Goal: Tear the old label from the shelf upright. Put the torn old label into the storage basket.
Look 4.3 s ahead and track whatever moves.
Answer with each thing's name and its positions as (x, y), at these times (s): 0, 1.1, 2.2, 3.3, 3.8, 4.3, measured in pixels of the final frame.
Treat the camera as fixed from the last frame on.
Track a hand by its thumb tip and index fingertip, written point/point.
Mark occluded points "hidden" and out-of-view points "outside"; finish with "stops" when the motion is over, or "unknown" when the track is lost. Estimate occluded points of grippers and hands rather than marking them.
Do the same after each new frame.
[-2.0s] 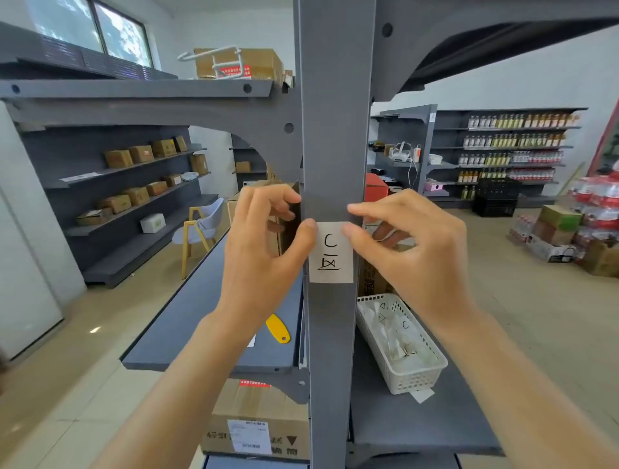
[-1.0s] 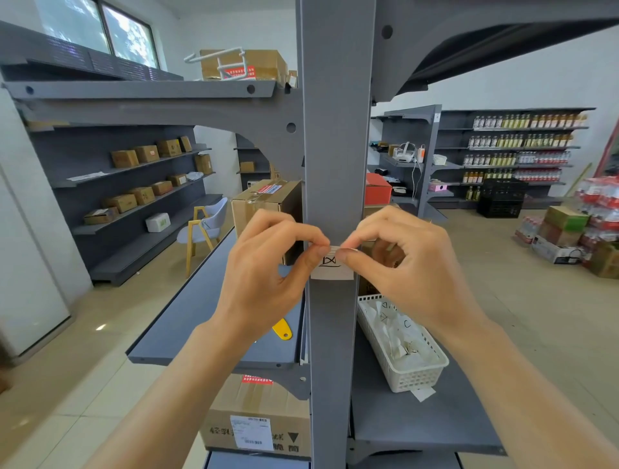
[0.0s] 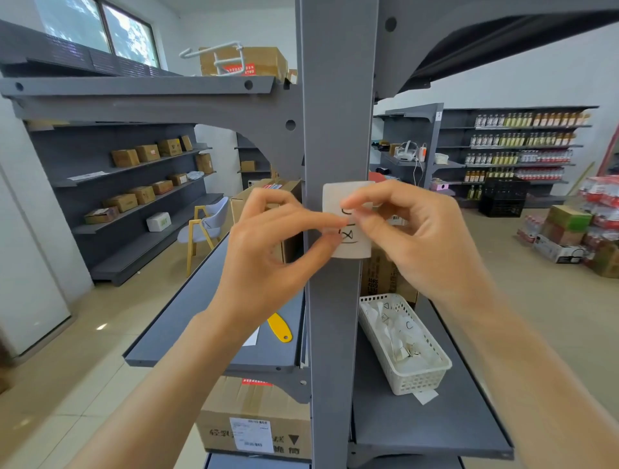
white label marked C区: (347, 219) (354, 232) (450, 239) hidden hidden hidden
left hand: (336, 234)/(339, 213) (349, 226)/(363, 215) (444, 232)/(450, 221) (412, 287)/(415, 265) (407, 302)/(426, 289) (194, 271)/(212, 262)
right hand: (355, 212)/(345, 205) (358, 234)/(352, 201) (462, 239)/(460, 220) (428, 304)/(418, 293) (457, 249)/(487, 243) (244, 254)/(237, 236)

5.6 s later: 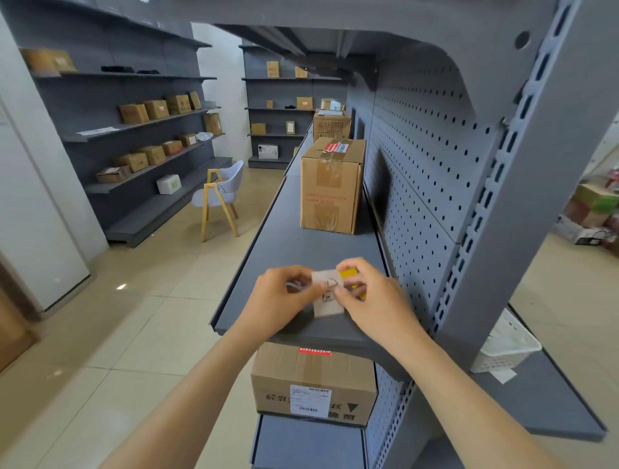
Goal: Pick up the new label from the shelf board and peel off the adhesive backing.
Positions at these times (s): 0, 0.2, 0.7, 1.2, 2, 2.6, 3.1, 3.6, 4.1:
white label marked D区: (328, 293) (342, 284) (364, 276) (390, 281) (378, 283) (373, 283) (441, 212) outside outside
white backing paper: hidden hidden hidden hidden hidden hidden (363, 224) (584, 291) (592, 343)
left hand: (327, 285)/(325, 284) (328, 274)/(331, 276) (321, 251)/(336, 260) (336, 256)/(353, 270) (354, 251)/(364, 255) (350, 254)/(357, 258) (313, 242)/(331, 250) (528, 256)/(571, 279) (597, 278)/(585, 292)
right hand: (333, 283)/(334, 269) (343, 259)/(345, 237) (362, 240)/(350, 246) (383, 239)/(373, 249) (364, 262)/(358, 243) (369, 251)/(354, 252) (491, 211)/(476, 221) outside outside

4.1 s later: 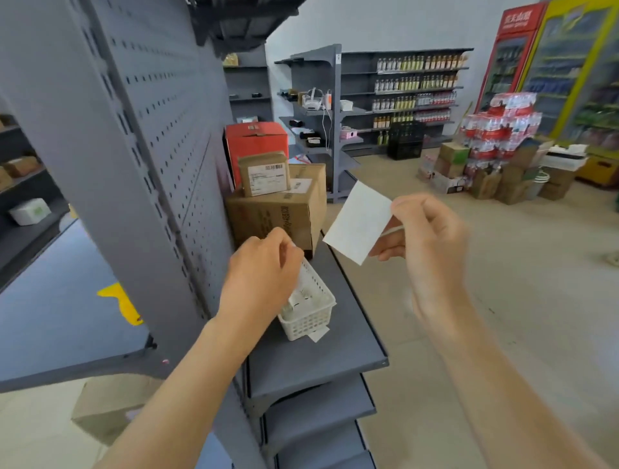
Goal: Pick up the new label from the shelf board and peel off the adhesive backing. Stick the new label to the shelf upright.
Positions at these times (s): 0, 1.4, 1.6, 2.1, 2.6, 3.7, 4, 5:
white label marked D区: (358, 222) (294, 197) (244, 208) (36, 242) (100, 226) (100, 219) (107, 217) (110, 216)
left hand: (290, 240)/(290, 254) (299, 195)/(300, 157) (223, 196)/(218, 148) (7, 205)/outside (55, 194)/outside (75, 173)/(13, 130) (105, 221)/(25, 195) (117, 247)/(25, 215)
right hand: (395, 207)/(383, 213) (305, 184)/(292, 174) (253, 172)/(256, 165) (70, 203)/(86, 220) (119, 180)/(129, 202) (80, 173)/(138, 147) (116, 212)/(165, 200) (112, 243)/(167, 211)

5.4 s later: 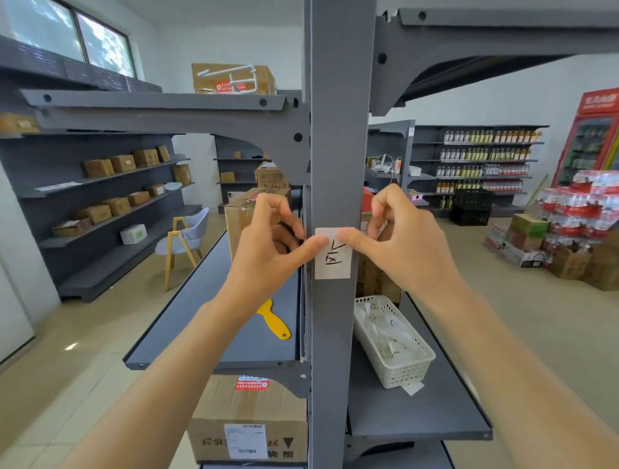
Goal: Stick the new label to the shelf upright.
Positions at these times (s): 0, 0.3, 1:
left hand: (323, 236)/(292, 218) (334, 275)/(300, 241) (327, 277)/(298, 261)
right hand: (340, 228)/(374, 220) (329, 267)/(366, 248) (335, 275)/(366, 276)

